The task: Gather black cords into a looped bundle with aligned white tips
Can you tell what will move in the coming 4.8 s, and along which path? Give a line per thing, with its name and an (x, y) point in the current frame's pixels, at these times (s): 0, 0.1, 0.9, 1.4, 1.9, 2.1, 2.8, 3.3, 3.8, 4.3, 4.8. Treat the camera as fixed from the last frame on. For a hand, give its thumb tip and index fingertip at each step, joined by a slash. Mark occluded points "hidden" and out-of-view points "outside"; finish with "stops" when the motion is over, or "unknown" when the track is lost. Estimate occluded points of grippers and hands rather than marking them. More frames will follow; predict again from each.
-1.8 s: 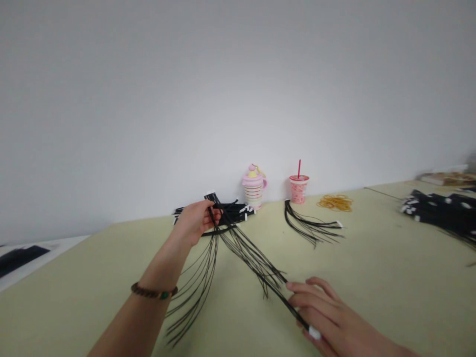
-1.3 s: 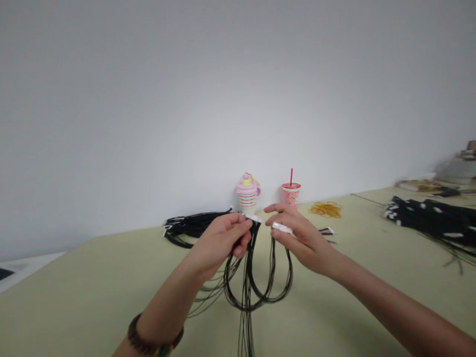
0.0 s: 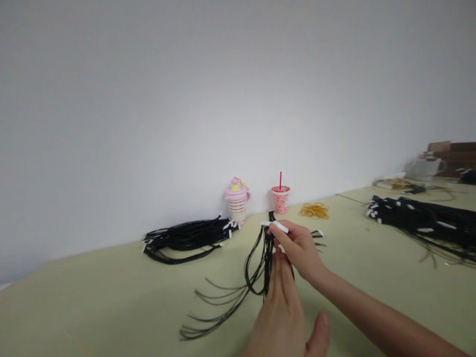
black cord bundle with white connectors: (266, 262) (260, 261) (271, 287) (281, 310) (267, 285) (261, 285) (263, 282) (278, 288) (278, 316) (285, 330) (267, 346)
left hand: (315, 313)/(288, 259) (315, 310)/(286, 256) (262, 262)/(269, 262) (277, 293)/(268, 302) (262, 255)/(257, 267) (259, 255)/(253, 264) (259, 253)/(252, 281) (259, 280)/(265, 287) unknown
right hand: (271, 225)/(269, 235) (271, 225)/(271, 237) (263, 240)/(275, 262) (265, 237)/(271, 252) (266, 250)/(271, 265) (262, 249)/(266, 264) (261, 248)/(267, 254) (264, 249)/(273, 256) (258, 284)/(264, 295) (259, 304)/(270, 307) (291, 310)/(279, 300)

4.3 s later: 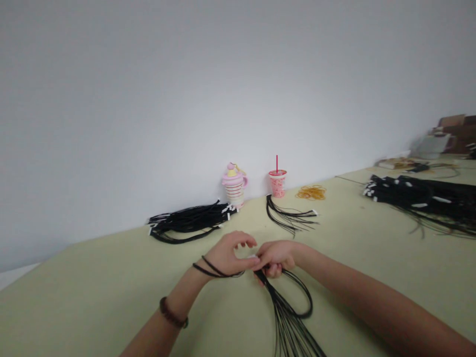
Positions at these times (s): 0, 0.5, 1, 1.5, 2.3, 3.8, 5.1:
black cord bundle with white connectors: (271, 291) (257, 303) (267, 327) (262, 326) (254, 319) (247, 316) (246, 317)
left hand: (255, 254)/(253, 244) (249, 302)/(246, 291) (252, 321)/(257, 311) (245, 322)/(250, 314) (237, 318)/(246, 305) (234, 304)/(242, 296) (238, 286)/(238, 293)
right hand: (250, 271)/(261, 274) (279, 276)/(270, 269) (250, 256)/(250, 254) (235, 258)/(240, 252) (256, 255)/(251, 256) (270, 278)/(265, 284) (257, 290)/(245, 288)

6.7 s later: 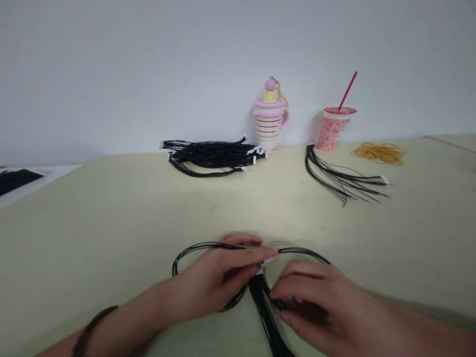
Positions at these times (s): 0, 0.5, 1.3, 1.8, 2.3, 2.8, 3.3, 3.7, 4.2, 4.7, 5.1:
black cord bundle with white connectors: (260, 296) (262, 298) (261, 292) (264, 295) (272, 293) (274, 300) (275, 304) (273, 300) (275, 300) (282, 298) (288, 293)
left hand: (254, 270)/(277, 253) (251, 272)/(271, 242) (244, 269)/(264, 245) (263, 272)/(268, 260) (266, 267)/(271, 258) (269, 267)/(272, 275) (270, 268)/(269, 275) (270, 269)/(269, 275) (266, 268)/(264, 272) (263, 268)/(271, 259) (267, 305)/(284, 274)
right hand: (287, 312)/(275, 314) (291, 300)/(265, 265) (289, 287)/(270, 253) (290, 279)/(272, 269) (300, 267)/(282, 255) (291, 279)/(277, 267) (311, 265)/(300, 269) (295, 312)/(299, 331) (304, 313)/(302, 324) (335, 346)/(300, 320) (341, 328)/(301, 304)

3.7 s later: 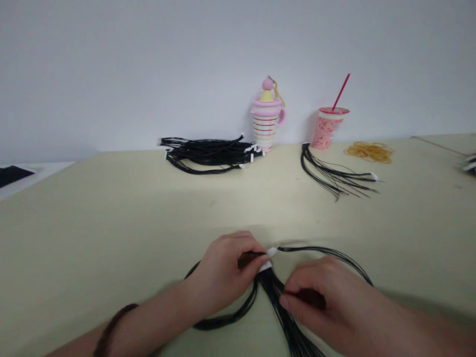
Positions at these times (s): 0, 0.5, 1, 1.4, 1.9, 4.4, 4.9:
black cord bundle with white connectors: (271, 288) (272, 287) (279, 285) (285, 280) (286, 283) (285, 288) (283, 289)
left hand: (267, 259)/(267, 265) (263, 258)/(261, 262) (261, 258)/(268, 250) (265, 291)/(280, 262) (268, 292)/(279, 274) (260, 255)/(264, 259) (259, 257)/(263, 262)
right hand: (291, 297)/(295, 314) (299, 298)/(298, 308) (328, 325)/(296, 304) (334, 310)/(297, 290) (321, 307)/(308, 301) unknown

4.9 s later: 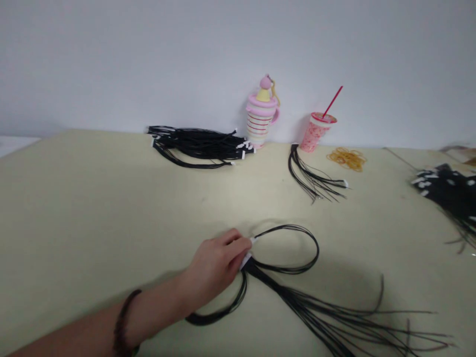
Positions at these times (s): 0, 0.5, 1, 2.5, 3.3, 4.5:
left hand: (245, 251)/(248, 254) (246, 258)/(253, 249) (248, 267)/(254, 247) (248, 262)/(252, 246) (247, 269)/(254, 245) (249, 271)/(253, 248)

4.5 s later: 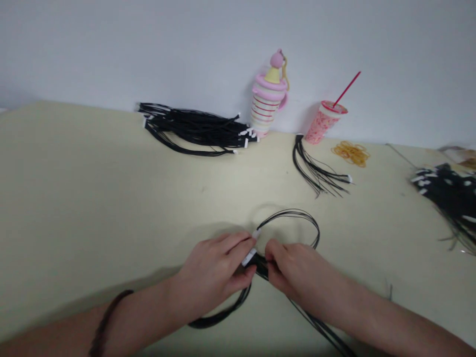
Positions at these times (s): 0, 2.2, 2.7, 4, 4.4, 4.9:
black cord bundle with white connectors: (262, 267) (272, 279) stops
right hand: (276, 266)/(272, 267) (387, 259)/(373, 243) (274, 230)/(270, 225) (279, 238)/(273, 233) stops

